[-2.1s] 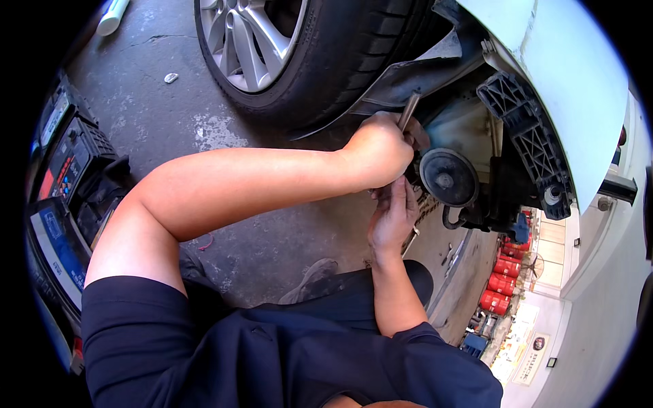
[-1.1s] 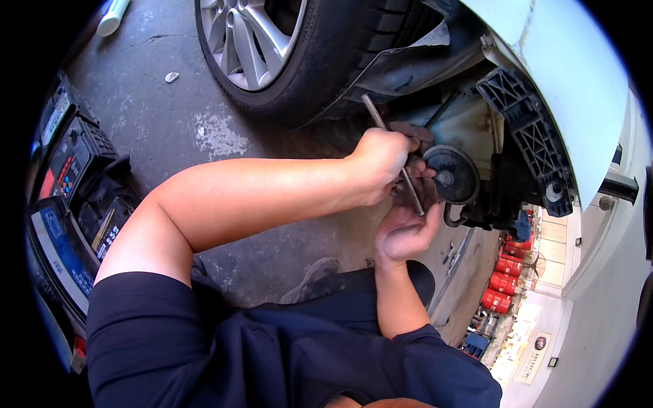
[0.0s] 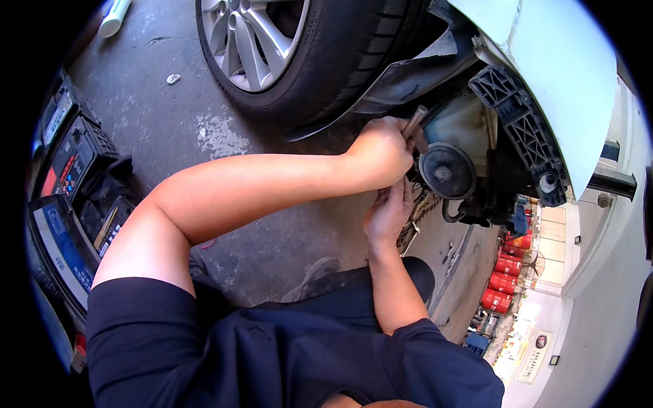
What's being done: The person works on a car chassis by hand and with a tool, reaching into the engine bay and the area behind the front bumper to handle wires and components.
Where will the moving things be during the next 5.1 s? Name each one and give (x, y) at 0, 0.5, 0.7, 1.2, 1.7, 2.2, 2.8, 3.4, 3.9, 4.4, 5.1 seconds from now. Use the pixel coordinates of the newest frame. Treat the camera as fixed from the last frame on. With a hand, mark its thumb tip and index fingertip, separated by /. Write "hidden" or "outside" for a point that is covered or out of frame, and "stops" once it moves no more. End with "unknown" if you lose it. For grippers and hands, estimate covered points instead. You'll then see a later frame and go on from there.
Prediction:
metal T-handle socket wrench: (406, 134) (396, 127) (393, 130) (419, 134) (433, 150) (417, 133) (407, 121) (401, 120) (411, 115) (417, 117) (426, 138)
left hand: (408, 144)/(413, 149) (406, 141)/(415, 148) (407, 140)/(418, 145) (437, 134)/(443, 134) (401, 152)/(409, 145) (410, 139)/(419, 135) (407, 136)/(417, 140) (407, 135)/(415, 139) (417, 127)/(421, 129) (411, 130)/(419, 128) (408, 147)/(420, 136)
right hand: (400, 173)/(395, 160) (399, 178)/(387, 168) (405, 178)/(394, 167) (428, 200)/(424, 182) (373, 178)/(369, 167) (373, 169)/(375, 161) (378, 177)/(383, 164) (380, 176)/(383, 165) (396, 178)/(397, 168) (356, 172)/(362, 164) (353, 167)/(361, 153)

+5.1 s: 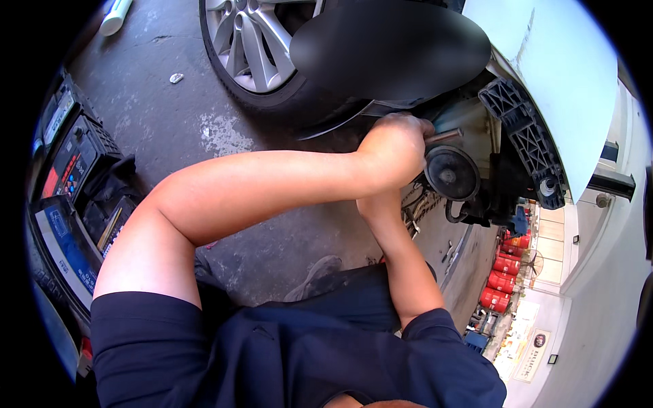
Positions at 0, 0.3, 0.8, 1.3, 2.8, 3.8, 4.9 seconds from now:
metal T-handle socket wrench: (431, 140) (414, 132) (405, 131) (445, 115) (428, 135) (358, 204) (331, 203)
left hand: (414, 149)/(425, 138) (407, 153)/(411, 148) (413, 142)/(418, 145) (441, 127)/(446, 129) (407, 141)/(417, 134) (377, 230)/(385, 239) (411, 213)/(417, 215)
right hand: (358, 167)/(366, 153) (371, 184)/(373, 182) (378, 184)/(382, 175) (391, 169)/(385, 178) (338, 157)/(347, 129) (417, 182)/(415, 174) (392, 154)/(404, 146)

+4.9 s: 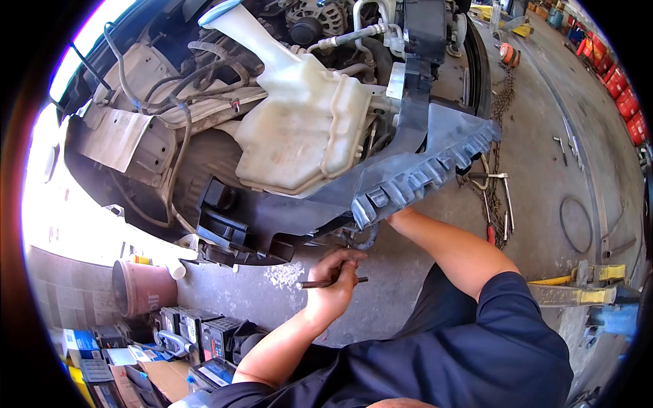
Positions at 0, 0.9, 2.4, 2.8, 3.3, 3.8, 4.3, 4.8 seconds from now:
metal T-handle socket wrench: (335, 279) (350, 266) hidden (353, 302) stops
left hand: (352, 260)/(362, 256) (349, 286)/(361, 284) (342, 216)/(348, 214) (343, 221)/(348, 220) (334, 212)/(342, 212) (298, 203)/(291, 188) (287, 203)/(290, 185) (293, 200)/(289, 178)
right hand: (359, 193)/(359, 176) (367, 199)/(367, 186) (387, 148)/(385, 148) (385, 146)/(383, 147) (371, 163)/(370, 158) (349, 161)/(346, 156) (353, 147)/(346, 142) (355, 144)/(346, 140)

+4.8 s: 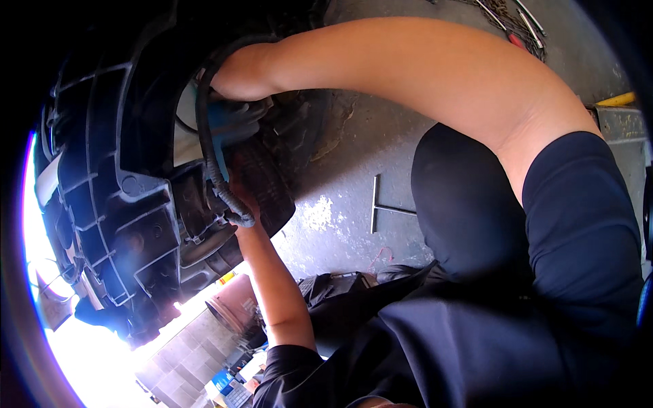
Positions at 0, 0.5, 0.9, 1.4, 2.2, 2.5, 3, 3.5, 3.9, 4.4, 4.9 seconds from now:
right hand: (206, 84)/(207, 84) (211, 92)/(209, 84) (213, 97)/(212, 86) (213, 96)/(214, 87) (220, 99)/(209, 87) (230, 92)/(228, 85) (209, 73)/(218, 77) (213, 91)/(210, 81) (206, 79)/(213, 80) (219, 91)/(218, 86) (224, 95)/(224, 75)

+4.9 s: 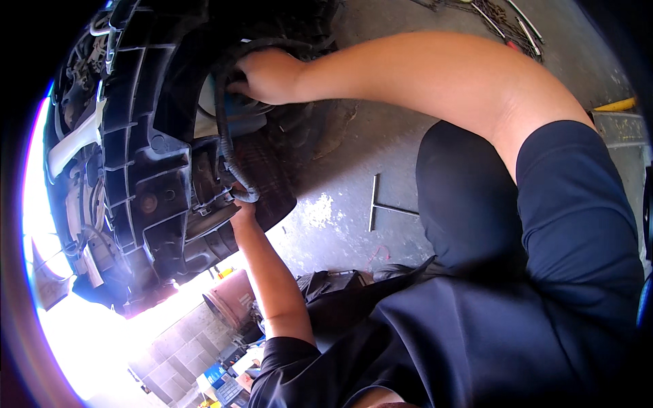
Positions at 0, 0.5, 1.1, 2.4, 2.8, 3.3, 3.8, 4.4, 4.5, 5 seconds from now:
left hand: (240, 171)/(226, 161) (242, 165)/(233, 153) (253, 161)/(245, 145) (239, 143)/(231, 137) (227, 160)/(210, 142) (223, 158)/(211, 140) (230, 169)/(234, 149) (307, 203)/(318, 195) (338, 221)/(351, 214) (290, 393)/(303, 389)
right hand: (235, 90)/(236, 72) (260, 84)/(261, 65) (246, 101)/(222, 84) (306, 19)/(295, 19) (323, 2)/outside (290, 50)/(271, 37) (282, 89)/(270, 75) (309, 142)/(303, 131) (354, 146)/(348, 135) (86, 101)/(108, 89)

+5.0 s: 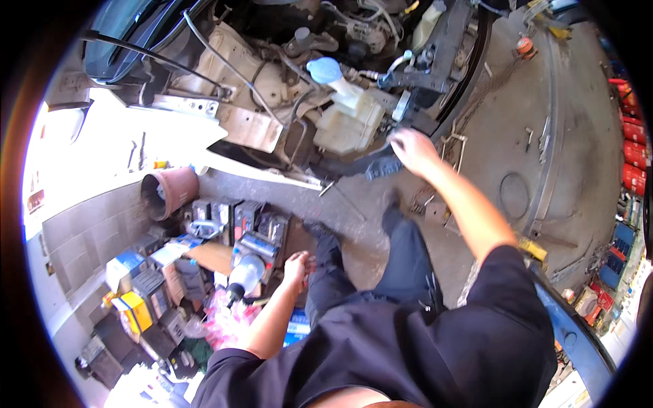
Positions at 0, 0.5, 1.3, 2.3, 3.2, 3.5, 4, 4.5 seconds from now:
thin grey rubber hose: hidden hidden hidden (405, 152) (397, 150) (400, 153) (389, 150) (379, 149)
left hand: (305, 253)/(309, 253) (334, 290)/(336, 289) (333, 271)/(337, 267) (378, 156)/(383, 156) (358, 143)/(377, 142) (362, 141)/(378, 141) (356, 145)/(377, 142) (357, 143)/(378, 136)
right hand: (396, 144)/(394, 141) (381, 149)/(381, 149) (383, 144)/(385, 142) (434, 150)/(436, 150) (413, 141)/(411, 141) (418, 142)/(417, 143) (399, 141)/(412, 141) (379, 149)/(390, 146)

